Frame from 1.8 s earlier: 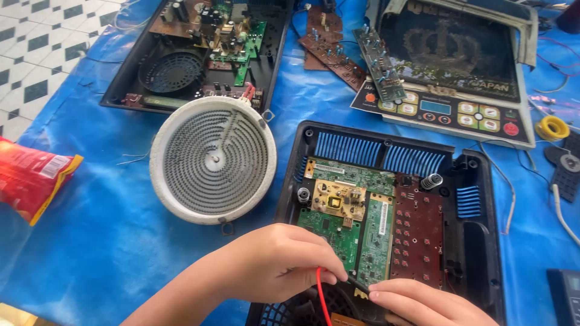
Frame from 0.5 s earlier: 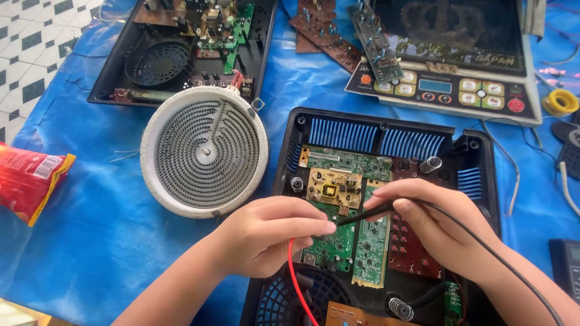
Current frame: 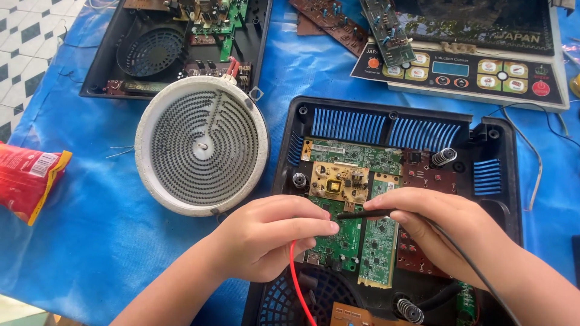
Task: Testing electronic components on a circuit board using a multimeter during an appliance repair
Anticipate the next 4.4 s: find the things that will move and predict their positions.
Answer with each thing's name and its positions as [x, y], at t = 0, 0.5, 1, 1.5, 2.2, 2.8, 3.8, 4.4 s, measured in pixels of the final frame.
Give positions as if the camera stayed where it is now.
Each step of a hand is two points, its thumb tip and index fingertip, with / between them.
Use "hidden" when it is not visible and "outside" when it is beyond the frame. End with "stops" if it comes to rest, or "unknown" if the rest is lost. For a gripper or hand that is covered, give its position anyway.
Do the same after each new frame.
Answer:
red multimeter probe with lead: [294, 243] [295, 245] [300, 255] [303, 256] [301, 253] [301, 253] [301, 248] [289, 220]
black multimeter probe with lead: [367, 214] [370, 214] [368, 217] [367, 220] [368, 219] [368, 218] [362, 219] [344, 246]
left hand: [310, 234]/[333, 230] [312, 236]/[334, 233] [318, 251]/[336, 245] [321, 251]/[337, 249] [319, 249]/[334, 247] [318, 247]/[335, 245] [318, 243]/[333, 243] [291, 217]/[305, 215]
right hand: [398, 217]/[371, 202] [401, 220]/[379, 203] [392, 227]/[372, 208] [393, 231]/[373, 211] [392, 231]/[372, 210] [393, 229]/[371, 210] [390, 230]/[368, 214] [379, 251]/[343, 237]

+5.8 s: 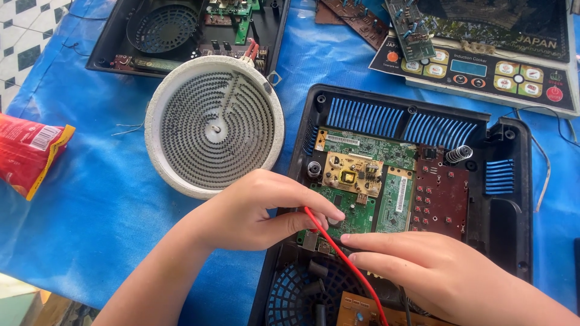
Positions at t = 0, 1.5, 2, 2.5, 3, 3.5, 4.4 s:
red multimeter probe with lead: [312, 215] [323, 230] [323, 229] [327, 236] [320, 224] [321, 226] [350, 224]
black multimeter probe with lead: [361, 249] [366, 254] [364, 255] [365, 258] [372, 242] [377, 212] [376, 213]
left hand: [317, 217]/[338, 218] [331, 237]/[354, 234] [331, 234]/[350, 233] [337, 240]/[358, 242] [329, 233]/[348, 226] [328, 217]/[352, 216] [342, 251]/[362, 246]
right hand: [381, 285]/[349, 254] [388, 276]/[362, 257] [383, 281]/[364, 261] [385, 281]/[364, 260] [423, 267]/[395, 249] [418, 240]/[394, 221] [400, 234]/[383, 218]

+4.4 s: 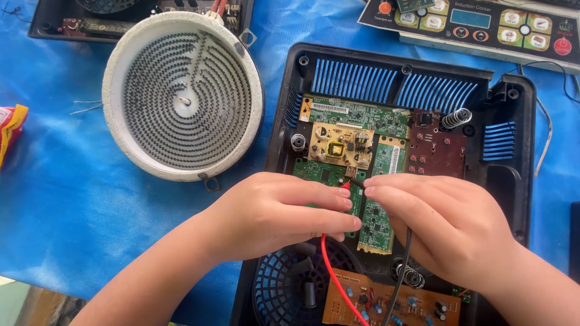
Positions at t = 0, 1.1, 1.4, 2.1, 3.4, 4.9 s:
red multimeter probe with lead: [339, 201] [340, 192] [324, 173] [324, 173] [324, 176] [303, 169]
black multimeter probe with lead: [366, 187] [374, 179] [361, 176] [356, 173] [352, 180] [363, 164]
left hand: [331, 229]/[351, 225] [339, 225]/[354, 211] [324, 192]/[339, 179] [325, 195]/[340, 188] [326, 198]/[337, 192] [312, 168]/[327, 161]
right hand: [393, 209]/[375, 192] [419, 205]/[395, 186] [397, 206]/[375, 189] [387, 207]/[365, 187] [391, 210]/[356, 203] [388, 183]/[376, 171]

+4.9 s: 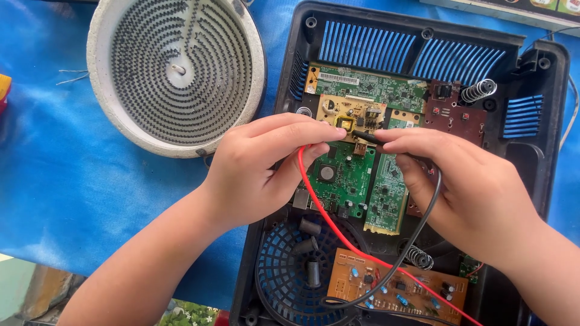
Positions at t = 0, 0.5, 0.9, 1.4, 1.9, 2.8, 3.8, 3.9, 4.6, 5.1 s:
red multimeter probe with lead: [310, 145] [310, 143] [306, 140] [307, 143] [311, 148] [358, 158] [380, 153] [379, 155] stops
black multimeter probe with lead: [375, 140] [374, 142] [375, 134] [372, 144] [372, 145] [409, 137] stops
left hand: [320, 143]/[338, 136] [320, 143]/[339, 134] [317, 137]/[336, 129] [318, 142]/[337, 132] [321, 147]/[343, 137] [350, 177]/[381, 164] [382, 150]/[395, 146] [378, 148]/[397, 143] [380, 156]/[398, 146] [378, 151]/[395, 146]
right hand: [402, 161]/[390, 148] [401, 166]/[385, 152] [401, 163]/[386, 146] [398, 174]/[382, 157] [398, 174]/[384, 158] [420, 152]/[410, 125] stops

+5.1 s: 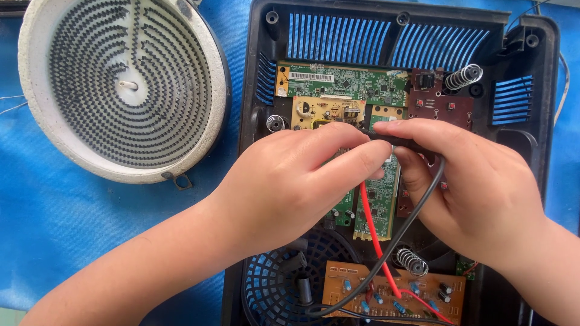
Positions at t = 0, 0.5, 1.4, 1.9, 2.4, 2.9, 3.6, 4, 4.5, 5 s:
red multimeter probe with lead: [357, 169] [357, 167] [345, 158] [347, 158] [349, 160] [349, 160] [348, 158] [350, 160] [353, 161] [347, 162]
left hand: [358, 160]/[375, 154] [356, 161]/[377, 153] [360, 147]/[373, 128] [354, 150]/[375, 132] [358, 153]/[376, 131] [357, 153]/[378, 128] [358, 149]/[375, 131] [359, 154]/[377, 129] [361, 154]/[379, 129] [343, 147]/[375, 130]

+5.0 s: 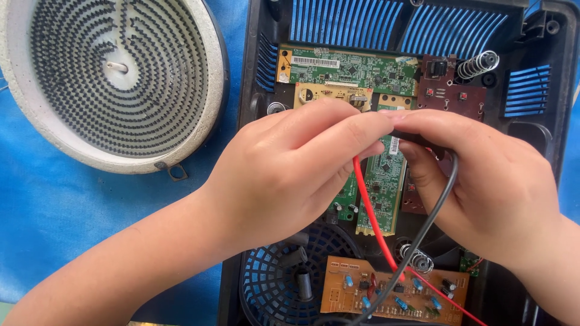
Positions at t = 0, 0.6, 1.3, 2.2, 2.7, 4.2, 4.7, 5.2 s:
red multimeter probe with lead: [355, 155] [361, 161] [363, 163] [365, 164] [364, 165] [363, 153] stops
black multimeter probe with lead: [412, 138] [403, 137] [403, 137] [400, 135] [399, 133] stops
left hand: [350, 139]/[388, 121] [356, 143]/[383, 136] [356, 142]/[384, 137] [359, 145]/[387, 138] [366, 149]/[387, 141] [360, 143]/[384, 148] [361, 148]/[390, 147] [361, 148]/[392, 144]
right hand: [411, 147]/[397, 115] [405, 150]/[396, 127] [408, 147]/[398, 126] [409, 151]/[401, 128] [409, 146]/[402, 124] stops

